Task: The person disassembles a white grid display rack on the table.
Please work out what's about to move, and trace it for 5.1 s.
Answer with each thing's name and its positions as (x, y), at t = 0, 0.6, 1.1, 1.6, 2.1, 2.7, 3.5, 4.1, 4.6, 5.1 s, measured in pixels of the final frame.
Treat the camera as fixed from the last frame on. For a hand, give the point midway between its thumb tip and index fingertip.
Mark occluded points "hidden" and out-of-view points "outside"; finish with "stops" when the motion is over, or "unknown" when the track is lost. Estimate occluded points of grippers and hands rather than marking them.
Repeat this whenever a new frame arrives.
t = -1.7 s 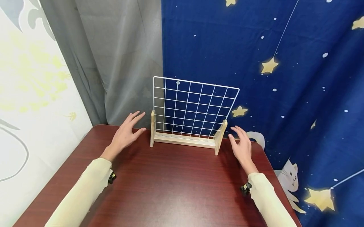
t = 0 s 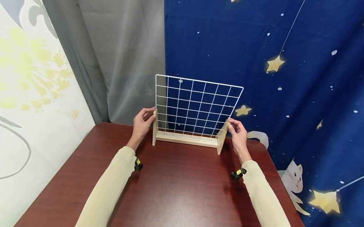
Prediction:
wooden rack stand: (187, 139) (187, 139) (187, 139) (186, 141) (185, 141) (183, 143) stops
left hand: (151, 113) (152, 114) (151, 115) (149, 119) (149, 120) (146, 123) stops
right hand: (226, 122) (227, 123) (226, 122) (225, 123) (225, 122) (223, 124) (222, 125) (211, 120) (193, 119) (181, 119)

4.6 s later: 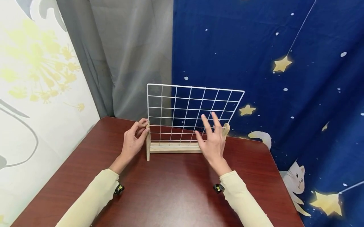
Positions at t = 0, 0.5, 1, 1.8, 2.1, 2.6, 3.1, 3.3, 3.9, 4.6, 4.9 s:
white wire grid panel: (191, 116) (191, 116) (191, 116) (191, 116) (191, 116) (191, 116) (193, 112) (194, 109) (196, 103) (196, 97) (198, 91)
right hand: (196, 123) (183, 122) (179, 119) (180, 114) (181, 113) (181, 112) (182, 107) (183, 104) (185, 97) (185, 90) (187, 86)

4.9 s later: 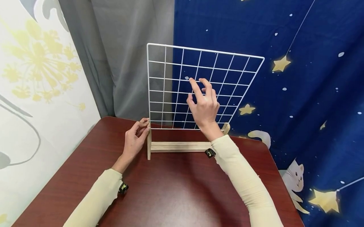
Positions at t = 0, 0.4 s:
white wire grid panel: (199, 90) (204, 82)
right hand: (188, 85) (192, 76)

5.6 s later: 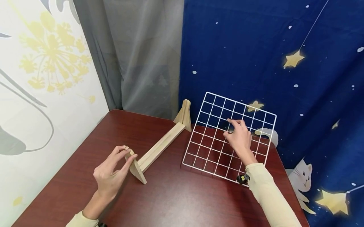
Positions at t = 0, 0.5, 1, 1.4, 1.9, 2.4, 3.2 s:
white wire grid panel: (230, 137) (222, 145) (217, 151) (216, 152) (216, 154) (216, 155) (214, 157)
wooden rack stand: (162, 146) (158, 144) (159, 144) (161, 143) (164, 142) (165, 141) (167, 141)
left hand: (129, 153) (129, 156) (134, 160) (142, 160) (149, 162) (154, 164) (149, 143)
right hand: (224, 125) (216, 132) (209, 137) (208, 138) (207, 140) (207, 142) (206, 144)

